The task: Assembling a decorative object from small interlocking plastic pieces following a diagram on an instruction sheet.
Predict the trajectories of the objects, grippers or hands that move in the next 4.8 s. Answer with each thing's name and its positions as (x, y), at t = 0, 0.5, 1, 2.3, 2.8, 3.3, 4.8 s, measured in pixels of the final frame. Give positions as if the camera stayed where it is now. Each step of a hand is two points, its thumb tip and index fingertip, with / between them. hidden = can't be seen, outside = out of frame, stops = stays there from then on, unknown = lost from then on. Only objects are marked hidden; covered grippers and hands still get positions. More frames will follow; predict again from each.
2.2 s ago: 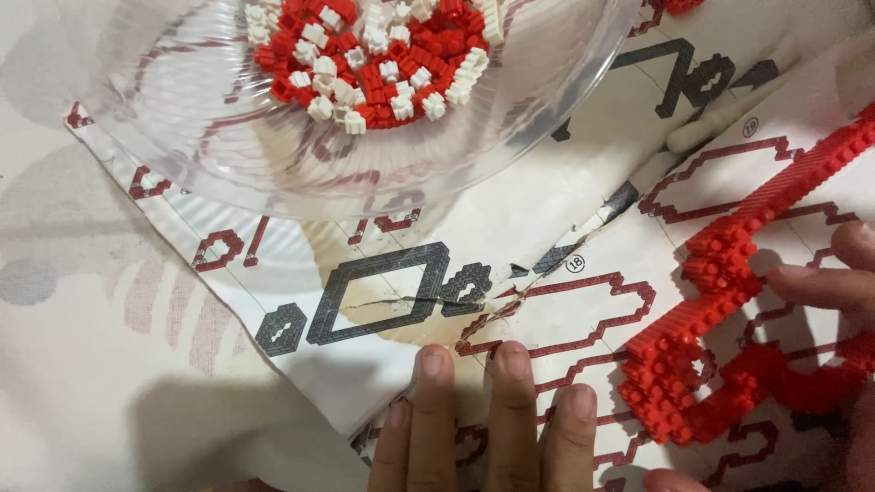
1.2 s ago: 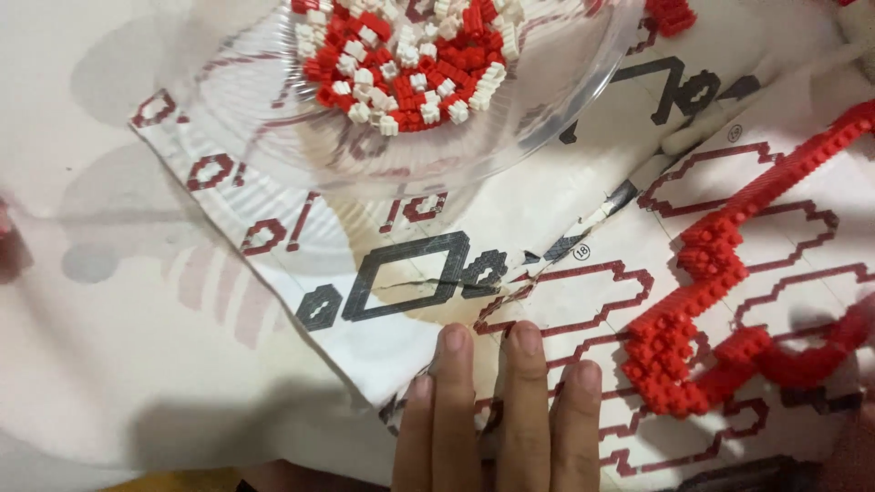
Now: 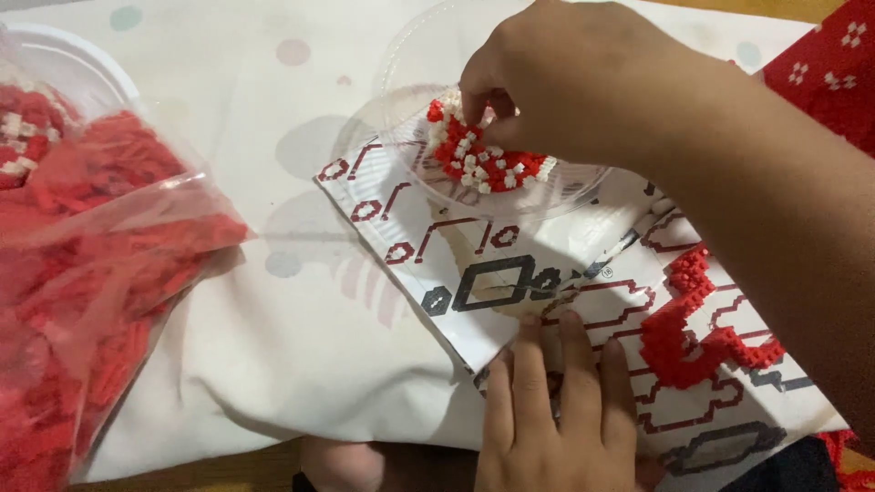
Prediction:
red brick ring-shaped assembly: (700, 314) (700, 314) (700, 314) (700, 314) (700, 314) (764, 271) (758, 279)
small red brick: hidden hidden (776, 325) (761, 454) (756, 453) (747, 451) (685, 393)
left hand: (620, 378)/(615, 351) (620, 387)/(622, 354) (679, 454)/(618, 338) (619, 374)/(614, 345) (625, 377)/(613, 351) (668, 372)/(661, 362) (678, 384)/(668, 357)
right hand: (500, 124)/(491, 129) (499, 134)/(501, 125) (760, 353)/(790, 311) (769, 462)/(752, 422) unknown

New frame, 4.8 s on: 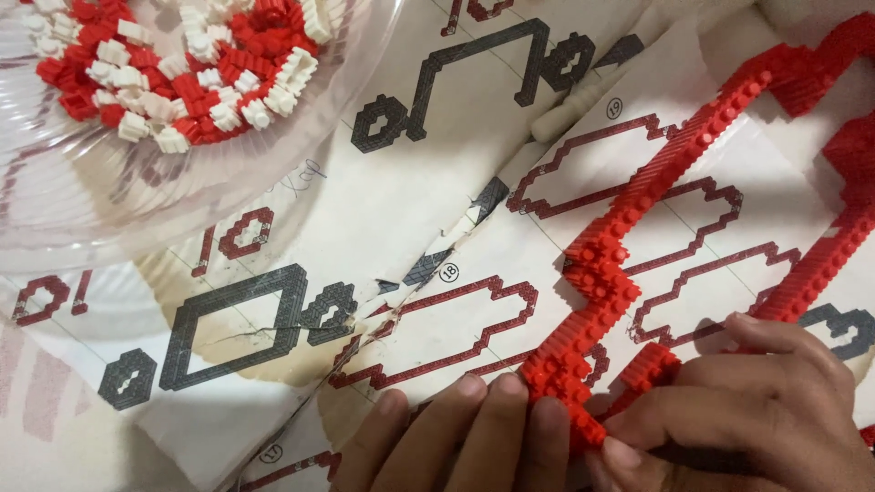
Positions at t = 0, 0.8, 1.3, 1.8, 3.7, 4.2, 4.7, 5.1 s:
left hand: (571, 438)/(554, 403) (558, 426)/(552, 404) (559, 430)/(552, 401) (570, 424)/(556, 397) unknown
right hand: (613, 425)/(616, 446) (600, 443)/(617, 465) (613, 435)/(617, 437) (606, 435)/(607, 440) (604, 450)/(616, 432) (610, 441)/(642, 420) (610, 426)/(625, 429) (595, 422)/(598, 450)

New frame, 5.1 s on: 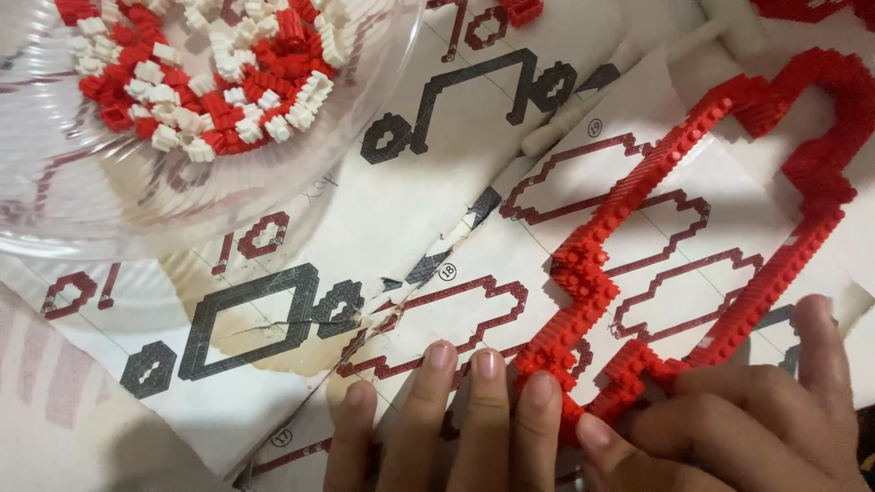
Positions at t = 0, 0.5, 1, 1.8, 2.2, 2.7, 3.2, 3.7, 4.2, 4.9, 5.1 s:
red brick ring-shaped assembly: (697, 239) (710, 241) (736, 268) (859, 349) (845, 338) outside (874, 358) (870, 336) (867, 332) outside outside
left hand: (567, 449)/(545, 377) (564, 433)/(548, 379) outside/(510, 379) outside/(533, 431) outside/(537, 440) outside/(559, 456) outside/(567, 467) outside/(556, 445) outside/(555, 448) outside/(578, 469) outside/(593, 489)
right hand: (582, 412)/(585, 437) (604, 422)/(602, 482) (582, 463)/(611, 381) outside/(585, 478) (571, 490)/(573, 450) outside/(574, 480) outside/(573, 483) outside outside outside outside

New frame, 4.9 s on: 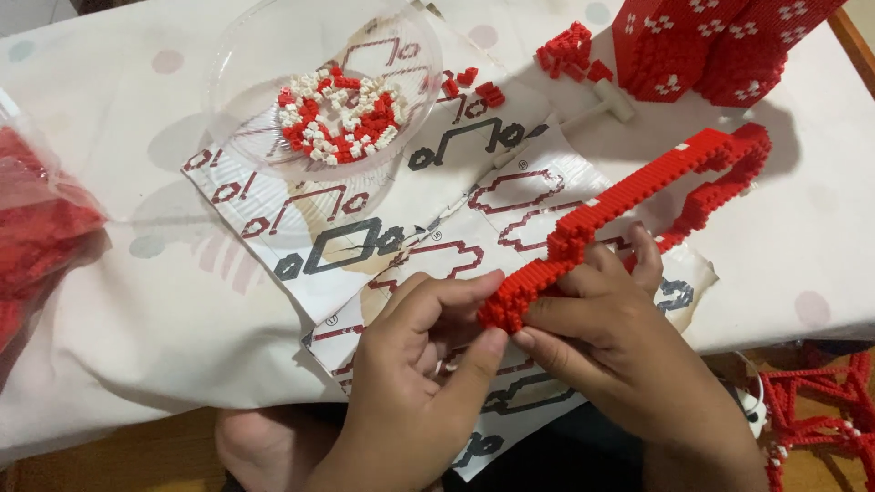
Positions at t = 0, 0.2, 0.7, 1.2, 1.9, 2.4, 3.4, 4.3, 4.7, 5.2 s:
red brick ring-shaped assembly: (629, 212) (646, 226) (577, 224) (604, 250) (642, 231) (626, 230) (618, 230) (622, 233) (617, 235) (623, 228)
small white plastic hammer: (577, 120) (577, 120) (577, 120) (611, 166) (677, 258) (672, 263) (539, 315) (562, 321) (572, 324) (529, 339)
left hand: (502, 335)/(499, 282) (502, 330)/(501, 279) (475, 301)/(465, 239) (478, 330)/(487, 282) (486, 326)/(473, 248) (487, 289)/(488, 217) (497, 312)/(491, 239) (498, 305)/(492, 236) (501, 312)/(490, 240) (494, 309)/(491, 243)
right hand: (516, 335)/(535, 358) (519, 344)/(529, 344) (618, 216)/(621, 173) (600, 102)/(622, 119) (702, 275)/(691, 253) (724, 311)/(733, 289) (608, 393)/(616, 404) (680, 433)/(666, 420) (621, 409)/(616, 418) (602, 402)/(594, 440)

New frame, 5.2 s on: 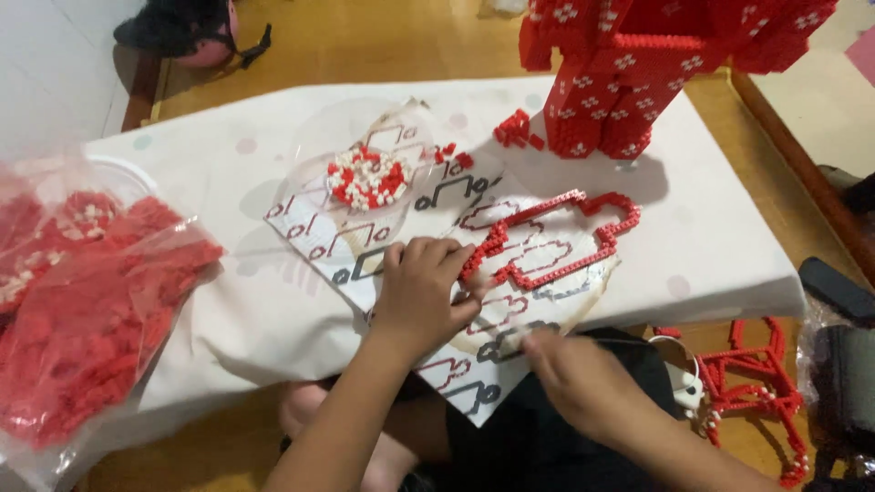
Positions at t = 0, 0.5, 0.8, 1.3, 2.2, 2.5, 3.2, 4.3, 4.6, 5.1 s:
red brick ring-shaped assembly: (550, 239) (551, 244) (564, 241) (583, 255) (533, 260) (532, 264) (550, 261) stops
small white plastic hammer: (503, 314) (576, 307) (633, 299) (646, 309) (672, 270) (594, 283) (572, 240) (531, 214) stops
left hand: (479, 294)/(474, 253) (490, 291)/(470, 251) (531, 292)/(515, 232) (577, 314)/(553, 257) (464, 289)/(452, 247) (462, 291)/(450, 255) (490, 314)/(473, 267) (488, 322)/(478, 284) stops
right hand: (546, 343)/(546, 372) (582, 348)/(585, 387) (624, 343)/(620, 382) (638, 351)/(622, 383) (622, 313)/(619, 321) (589, 320)/(590, 344) (517, 309)/(572, 329) (504, 309)/(553, 299) (504, 310)/(549, 298) (507, 312)/(543, 301)

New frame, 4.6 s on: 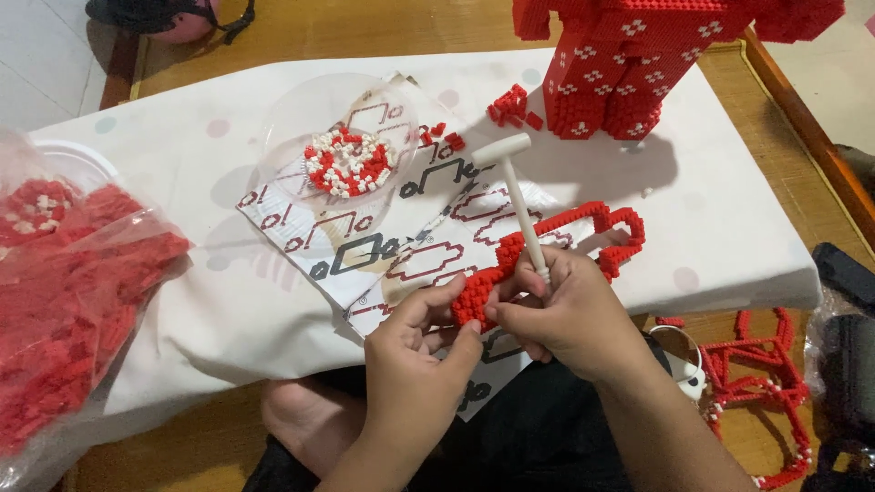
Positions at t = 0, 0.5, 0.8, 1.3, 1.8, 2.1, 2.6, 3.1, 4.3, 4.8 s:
red brick ring-shaped assembly: (550, 254) (549, 254) (550, 253) (550, 252) (544, 250) (547, 251) (549, 266) (549, 266) (533, 266) (525, 261)
small white plastic hammer: (518, 201) (526, 199) (527, 199) (526, 198) (565, 185) (605, 171) (548, 183) (528, 172) stops
left hand: (476, 324)/(465, 281) (476, 323)/(466, 282) (476, 319)/(466, 278) (474, 313)/(466, 272) (475, 297)/(456, 259) (476, 288)/(460, 252) (417, 304)/(400, 288) (408, 297)/(407, 287) (407, 295)/(407, 288) (431, 302)/(404, 270)
right hand: (494, 308)/(544, 295) (497, 310)/(537, 299) (493, 305)/(534, 295) (492, 300)/(533, 294) (531, 271)/(565, 291) (613, 241)/(615, 283) (588, 202)/(586, 188) (540, 321)/(524, 231) (507, 314)/(491, 246) (493, 295)/(483, 244)

